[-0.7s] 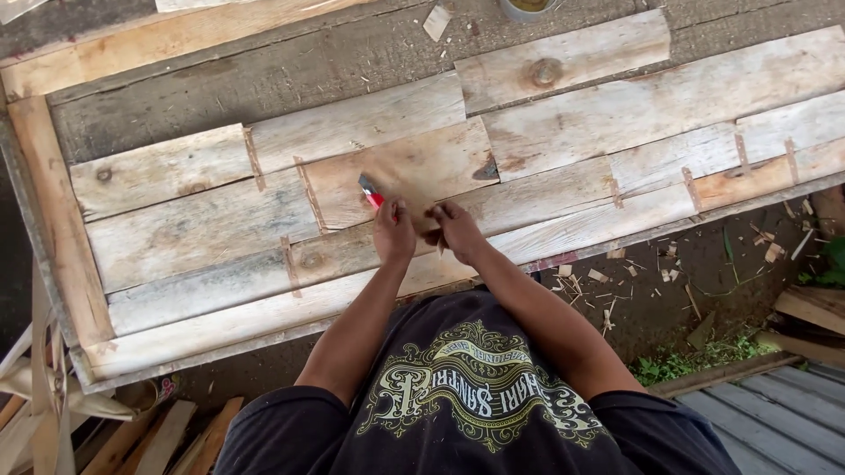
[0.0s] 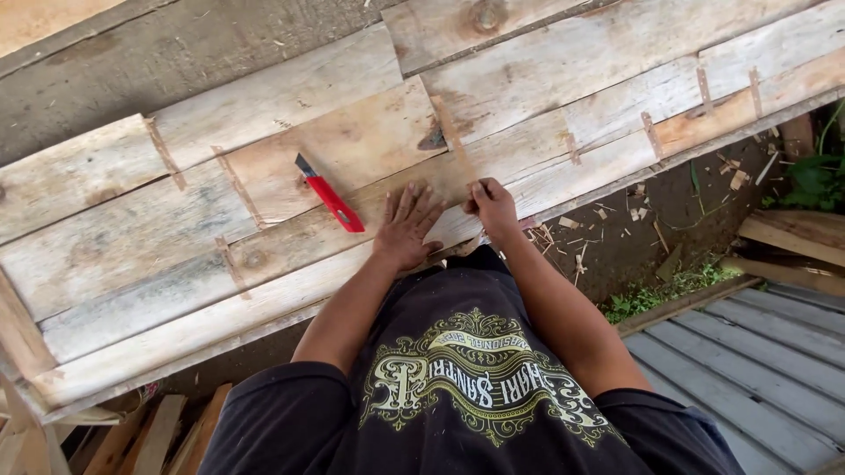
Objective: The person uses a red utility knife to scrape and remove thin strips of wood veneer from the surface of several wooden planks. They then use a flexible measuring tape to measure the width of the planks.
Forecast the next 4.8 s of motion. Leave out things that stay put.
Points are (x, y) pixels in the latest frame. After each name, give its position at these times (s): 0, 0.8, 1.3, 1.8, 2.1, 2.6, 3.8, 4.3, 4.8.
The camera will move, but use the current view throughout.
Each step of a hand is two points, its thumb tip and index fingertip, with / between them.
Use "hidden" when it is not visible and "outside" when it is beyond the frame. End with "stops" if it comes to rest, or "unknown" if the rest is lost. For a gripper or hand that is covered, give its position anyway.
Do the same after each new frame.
long thin tan tape strip: (467, 174) (474, 167) (466, 160) (488, 162) (492, 168) (491, 168) (461, 185) (459, 178) (477, 171)
left hand: (445, 245)/(443, 203) (417, 257)/(414, 229) (416, 259)/(414, 232) (419, 203)/(407, 174) (425, 202)/(402, 172) (426, 203)/(404, 172) (421, 207)/(411, 182) (427, 225)/(402, 187) (432, 223)/(407, 183)
right hand: (476, 185)/(470, 188) (477, 167)/(471, 165) (467, 163)/(463, 162) (488, 165)/(486, 167) (491, 172)/(490, 173) (490, 172)/(489, 172) (457, 205)/(471, 187) (454, 203)/(470, 187) (479, 176)/(479, 181)

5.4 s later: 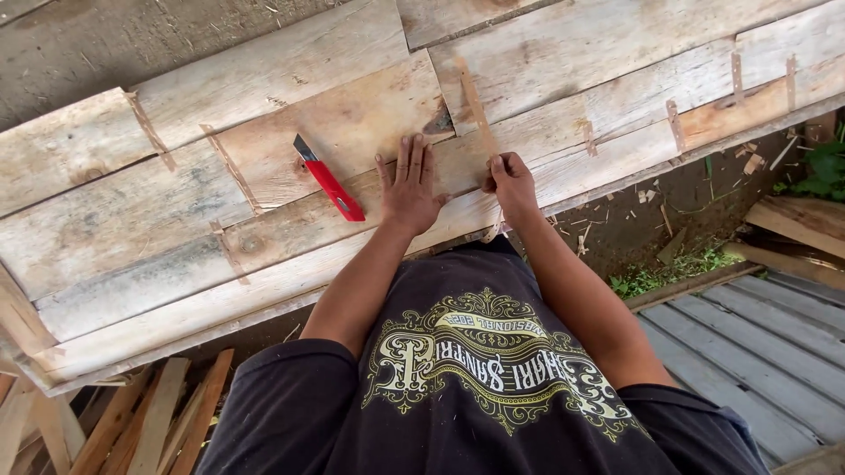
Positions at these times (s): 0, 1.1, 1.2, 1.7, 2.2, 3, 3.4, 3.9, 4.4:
long thin tan tape strip: (492, 153) (487, 157) (487, 157) (486, 155) (486, 155) (482, 156) (508, 123) outside outside
left hand: (451, 195)/(429, 148) (446, 198)/(430, 152) (446, 197)/(429, 152) (443, 198)/(429, 151) (444, 198)/(432, 153) (453, 149)/(432, 96) (442, 95)/(430, 71) outside outside
right hand: (496, 158)/(488, 166) (490, 158)/(482, 166) (490, 158)/(482, 167) (490, 159)/(483, 167) (492, 159)/(484, 165) (492, 156)/(484, 164) (511, 85)/(499, 96) outside outside

